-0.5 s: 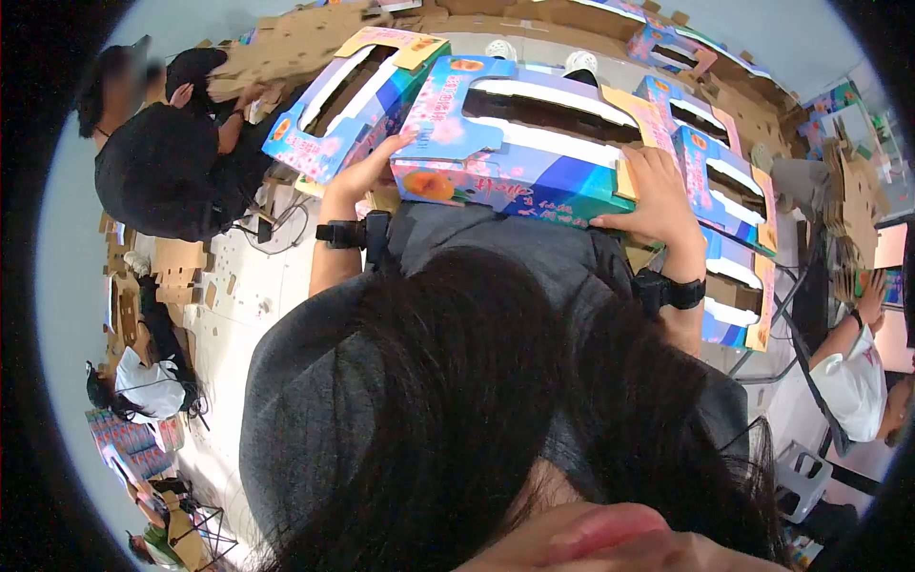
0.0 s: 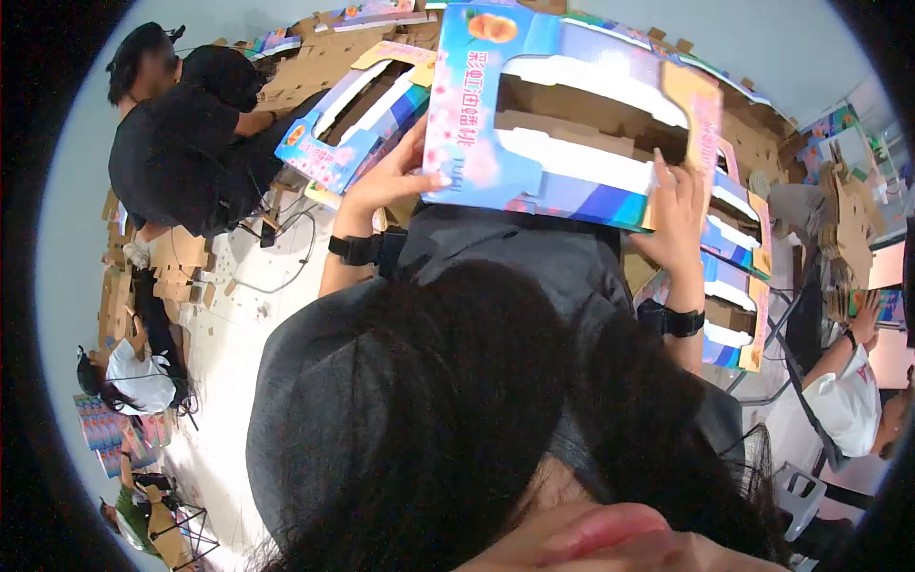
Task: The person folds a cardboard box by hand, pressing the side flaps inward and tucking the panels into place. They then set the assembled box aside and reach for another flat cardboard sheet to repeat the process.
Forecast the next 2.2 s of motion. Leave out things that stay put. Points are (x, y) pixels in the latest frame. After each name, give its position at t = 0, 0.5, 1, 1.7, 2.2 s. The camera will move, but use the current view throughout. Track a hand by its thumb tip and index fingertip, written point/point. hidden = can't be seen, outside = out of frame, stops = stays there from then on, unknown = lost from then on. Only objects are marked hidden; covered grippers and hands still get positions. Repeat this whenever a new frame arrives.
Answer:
colorful peach-print cardboard box: (572, 122) (599, 121) (628, 108) (645, 116) (614, 108)
left hand: (447, 183)/(438, 112) (444, 150)/(432, 104) (482, 180)/(455, 96) (507, 242)/(505, 142) (500, 242)/(496, 152)
right hand: (634, 226)/(657, 158) (705, 186)/(706, 144) (752, 159)/(738, 112) (736, 174)/(780, 148) (656, 208)/(647, 191)

